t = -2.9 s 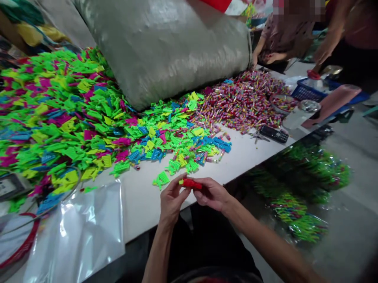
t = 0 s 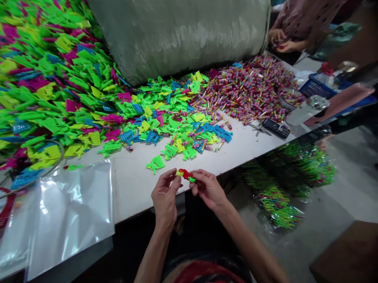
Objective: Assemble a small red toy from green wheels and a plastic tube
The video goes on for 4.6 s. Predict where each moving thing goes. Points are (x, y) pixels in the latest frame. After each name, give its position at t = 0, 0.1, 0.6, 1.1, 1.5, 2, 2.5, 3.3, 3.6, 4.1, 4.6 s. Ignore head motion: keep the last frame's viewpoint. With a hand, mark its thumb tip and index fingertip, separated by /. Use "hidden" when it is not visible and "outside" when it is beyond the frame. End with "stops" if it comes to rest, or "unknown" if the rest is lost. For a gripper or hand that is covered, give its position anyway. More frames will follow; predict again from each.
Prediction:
small red toy with green and yellow wheels: (186, 175) (186, 176) (187, 179) (185, 177) (188, 182) stops
left hand: (180, 177)/(175, 170) (182, 177)/(178, 169) (183, 178)/(179, 173) (183, 178)/(180, 171) (187, 178)/(182, 174) (187, 177)/(182, 174) (181, 175)/(183, 173) (183, 177)/(180, 173) (185, 177)/(182, 173) (187, 178)/(184, 175) (181, 179)/(179, 174)
right hand: (194, 174)/(190, 175) (193, 176)/(191, 177) (192, 179)/(189, 186) (197, 175)/(191, 178) (194, 181)/(189, 178) (194, 180)/(191, 179) (194, 180)/(191, 180) (193, 180)/(191, 179) (192, 181)/(191, 179) (193, 182)/(192, 182) (194, 183)/(192, 182)

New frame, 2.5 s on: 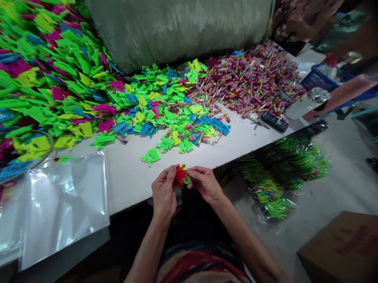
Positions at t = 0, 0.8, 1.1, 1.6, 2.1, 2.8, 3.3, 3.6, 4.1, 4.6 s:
small red toy with green and yellow wheels: (182, 176) (181, 176) (182, 176) (182, 177) (181, 177) (185, 174) (184, 171) (181, 172) (178, 167) (185, 167)
left hand: (175, 167)/(178, 166) (177, 169)/(174, 165) (179, 169)/(177, 166) (181, 171)/(179, 167) (175, 172)/(173, 167) (182, 172)/(177, 165) (189, 174)/(177, 160) (187, 173)/(182, 166) (182, 164)/(178, 159) (188, 166)/(187, 164)
right hand: (189, 173)/(186, 173) (187, 173)/(186, 172) (187, 174)/(185, 172) (187, 175)/(187, 174) (189, 176)/(187, 175) (190, 175)/(187, 172) (193, 173)/(189, 170) (190, 177)/(189, 174) (218, 138)/(216, 136) (243, 114)/(241, 114)

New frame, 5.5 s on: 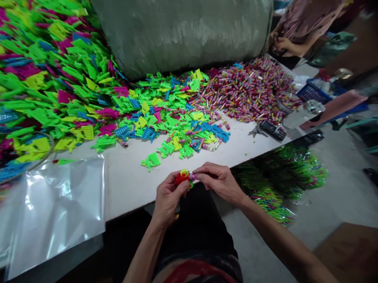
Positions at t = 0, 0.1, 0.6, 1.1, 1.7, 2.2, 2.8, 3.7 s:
small red toy with green and yellow wheels: (184, 178) (184, 179) (186, 184) (190, 182) (190, 181) (189, 184) (188, 178) (190, 182)
left hand: (190, 181)/(187, 174) (190, 181)/(187, 174) (192, 186)/(190, 180) (194, 180)/(194, 179) (192, 174)/(193, 166) (191, 180)/(198, 175) (189, 175)/(192, 174) (193, 179)/(193, 182)
right hand: (198, 177)/(192, 176) (198, 177)/(192, 174) (200, 184)/(192, 183) (200, 178)/(195, 179) (204, 180)/(198, 178) (203, 181)/(198, 179) (198, 176)/(195, 174) (198, 182)/(193, 177)

